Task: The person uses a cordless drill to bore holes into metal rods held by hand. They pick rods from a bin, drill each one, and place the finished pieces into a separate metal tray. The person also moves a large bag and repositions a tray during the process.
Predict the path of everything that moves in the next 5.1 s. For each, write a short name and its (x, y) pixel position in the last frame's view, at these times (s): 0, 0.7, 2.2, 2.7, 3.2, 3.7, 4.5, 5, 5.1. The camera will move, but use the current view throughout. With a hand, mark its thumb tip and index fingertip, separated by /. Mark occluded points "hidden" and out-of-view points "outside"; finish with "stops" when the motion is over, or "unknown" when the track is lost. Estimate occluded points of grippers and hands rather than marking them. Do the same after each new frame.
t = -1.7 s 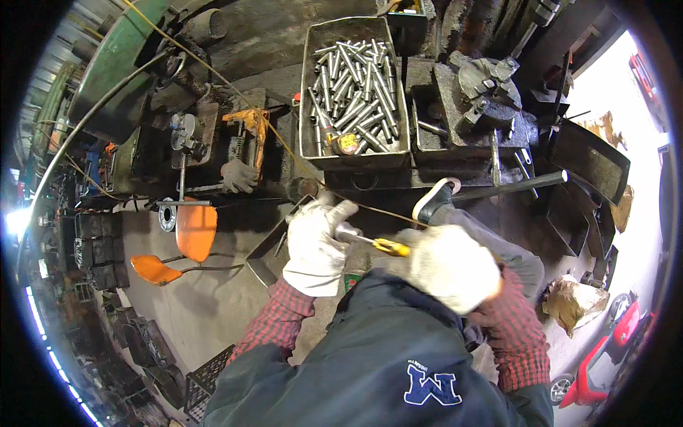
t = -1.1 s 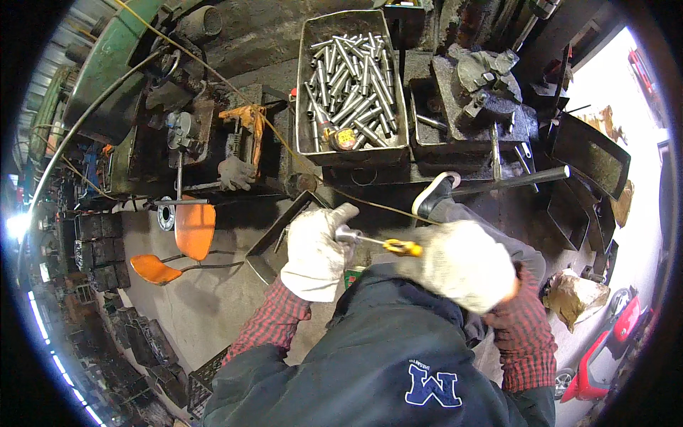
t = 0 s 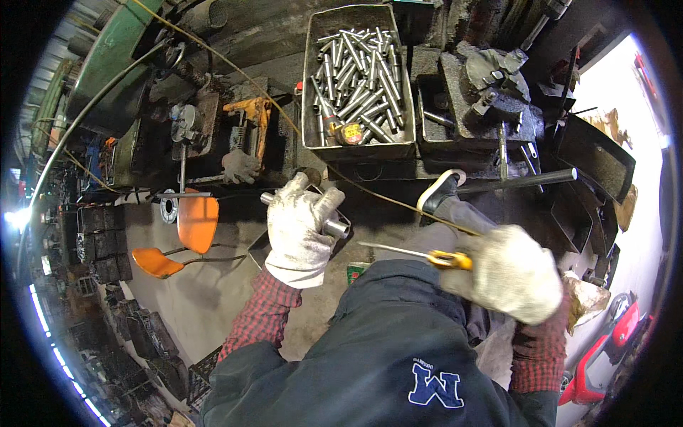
yellow air blow gun: (446, 259) (422, 254) (428, 245) (394, 244) (435, 251) (387, 257) (339, 209) (471, 77) (419, 110)
hollow steel rod: (305, 215) (315, 216) (316, 217) (316, 225) (307, 224) (322, 239) (273, 190) (268, 206) (309, 213)
left hand: (332, 221)/(340, 196) (342, 216)/(352, 199) (329, 224)/(325, 199) (339, 235)/(350, 208) (324, 226)/(330, 200) (337, 244)/(350, 219) (293, 186)/(312, 149) (284, 202)/(274, 187) (324, 209)/(314, 195)
right hand: (444, 276)/(464, 252) (410, 275)/(416, 242) (428, 271)/(436, 235) (398, 266)/(408, 243) (429, 272)/(443, 235) (400, 279)/(404, 254) (354, 239)/(366, 206) (424, 98)/(436, 87) (410, 116)/(420, 107)

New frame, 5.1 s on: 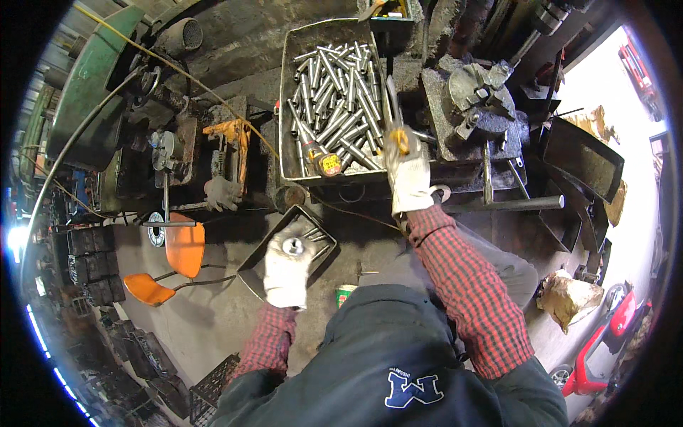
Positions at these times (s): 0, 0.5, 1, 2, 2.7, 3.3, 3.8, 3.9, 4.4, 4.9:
yellow air blow gun: (399, 137) (400, 161) stops
cordless drill: (322, 159) (316, 151) (343, 144) (480, 331) (496, 327) (496, 324) (498, 322) (498, 321) stops
hollow steel rod: (292, 247) (313, 259) (310, 239) (327, 256) (339, 247) (354, 248) (365, 247) (367, 247) (373, 246) (377, 248)
left hand: (307, 242)/(296, 228) (329, 255)/(321, 241) (329, 239)/(321, 222) (348, 252)/(357, 238) (364, 249)/(377, 244) (383, 252)/(390, 251) (396, 250)/(401, 250) (396, 249)/(401, 251) (402, 248)/(407, 251) (409, 250)/(411, 253)
right hand: (390, 143)/(401, 131) (322, 175)/(329, 164) (405, 182)/(382, 172) (460, 370)/(466, 330) (472, 364)/(477, 329) (474, 358)/(480, 324) (477, 355)/(479, 321) stops

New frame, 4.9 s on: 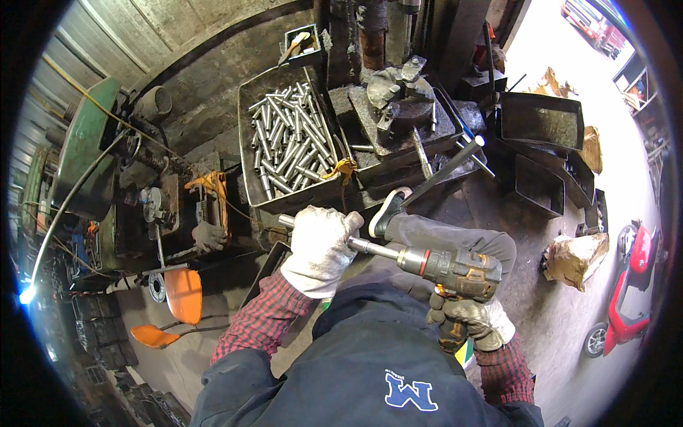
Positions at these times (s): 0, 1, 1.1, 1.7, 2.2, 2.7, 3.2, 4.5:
cordless drill: (456, 270) (455, 282) (454, 280) (445, 299) (448, 295) (451, 293) (453, 298) (461, 303)
hollow steel rod: (321, 233) (333, 256) (332, 256) (328, 260) (326, 256) (320, 253) (314, 252) (298, 261)
left hand: (351, 230)/(352, 231) (375, 274)/(373, 254) (373, 276)/(370, 255) (355, 274)/(359, 266) (352, 271)/(360, 263) (347, 266)/(352, 261) (343, 264)/(345, 259) (327, 273)/(329, 262)
right hand: (447, 312)/(440, 279) (450, 328)/(443, 276) (449, 324)/(444, 270) (444, 332)/(445, 288) (461, 303)/(451, 279) (459, 302)/(449, 278) (470, 300)/(452, 280) (471, 316)/(460, 293)

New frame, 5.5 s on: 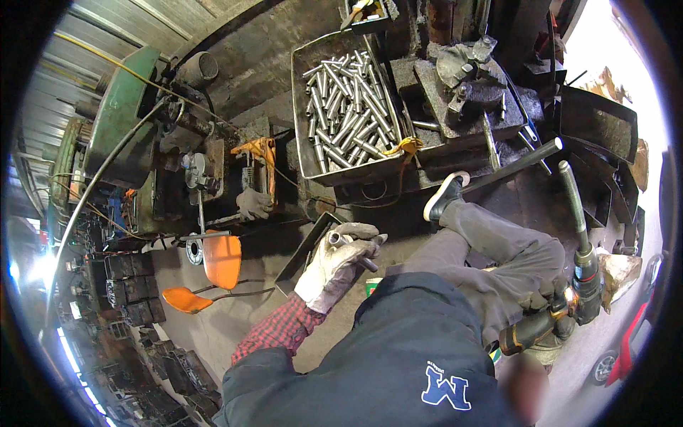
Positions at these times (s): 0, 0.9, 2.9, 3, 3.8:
cordless drill: (582, 290) (579, 291) (306, 250) (307, 246) (298, 311)
left hand: (370, 243)/(373, 229) (355, 240)/(362, 229) (314, 259)/(326, 263) (311, 261)/(325, 264) (305, 314)/(315, 315)
right hand: (567, 322)/(558, 282) (560, 317)/(552, 288) (577, 258)/(556, 208) (590, 264)/(571, 211) (626, 204)/(604, 173)

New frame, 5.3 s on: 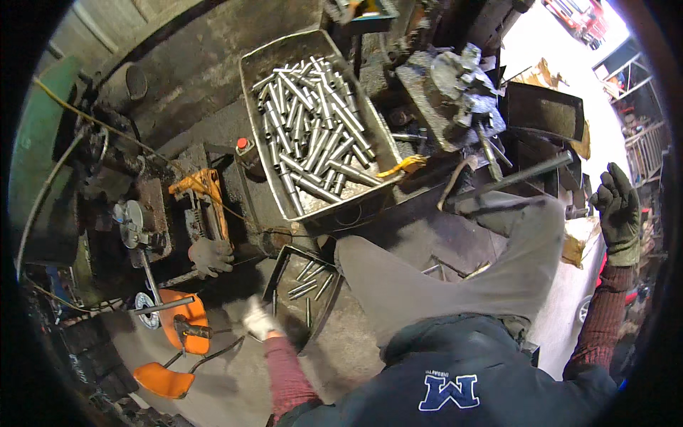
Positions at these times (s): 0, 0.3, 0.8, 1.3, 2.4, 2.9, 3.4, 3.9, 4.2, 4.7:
hollow steel rod: hidden hidden hidden hidden (265, 63) (471, 53) (448, 64) (459, 64) (466, 64) (468, 62)
T-handle chuck key: (499, 183) (499, 183) (499, 183) (499, 183) (499, 183) (499, 183) (499, 173) (480, 196) (482, 197) (486, 192)
left hand: (251, 298)/(249, 293) (325, 169)/(316, 173) (321, 167)/(319, 169) (267, 160)/(270, 161) (281, 44)/(272, 41) (474, 51)/(466, 43) (452, 82)/(464, 75) (460, 84)/(474, 79) (474, 78)/(477, 75) (479, 78)/(475, 70)
right hand: (628, 188)/(610, 164) (620, 231)/(607, 212) (609, 258)/(596, 246) (604, 263)/(596, 247) (588, 214)/(573, 202) (570, 256)/(563, 248) (520, 213)/(514, 186) (485, 190)/(456, 191) (498, 188)/(506, 159) (516, 197)/(514, 163)

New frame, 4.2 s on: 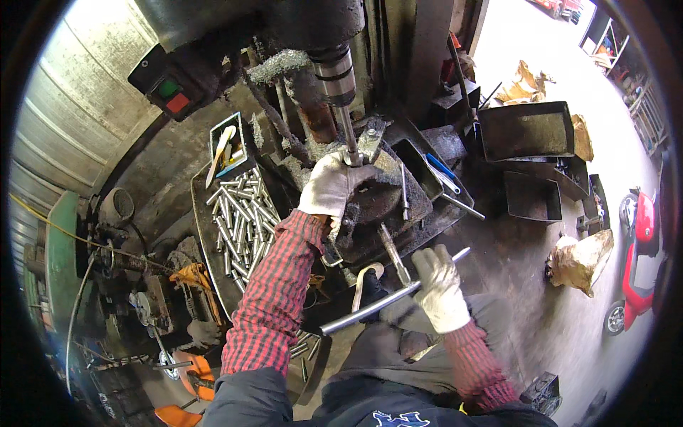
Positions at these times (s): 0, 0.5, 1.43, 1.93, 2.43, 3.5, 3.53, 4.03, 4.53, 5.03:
hollow steel rod: (353, 161) (351, 161) (351, 165) (360, 182) stops
T-handle chuck key: (410, 288) (408, 288) (411, 271) (407, 288) stops
left hand: (368, 174)/(372, 168) (370, 174)/(366, 164) (354, 168)/(358, 154) (297, 265)/(296, 241) (311, 390)/(313, 382) (325, 356)/(305, 335) (328, 356)/(310, 336) (324, 354)/(316, 346) (322, 363)/(318, 359) (315, 358)/(310, 356)
right hand: (419, 284)/(421, 255) (431, 298)/(430, 259) (431, 261)/(439, 237) (439, 297)/(481, 258) (486, 308)/(492, 289) (528, 355)/(551, 307) (528, 359)/(553, 305) (523, 354)/(542, 306) (507, 349)/(526, 312) (497, 355)/(515, 317)

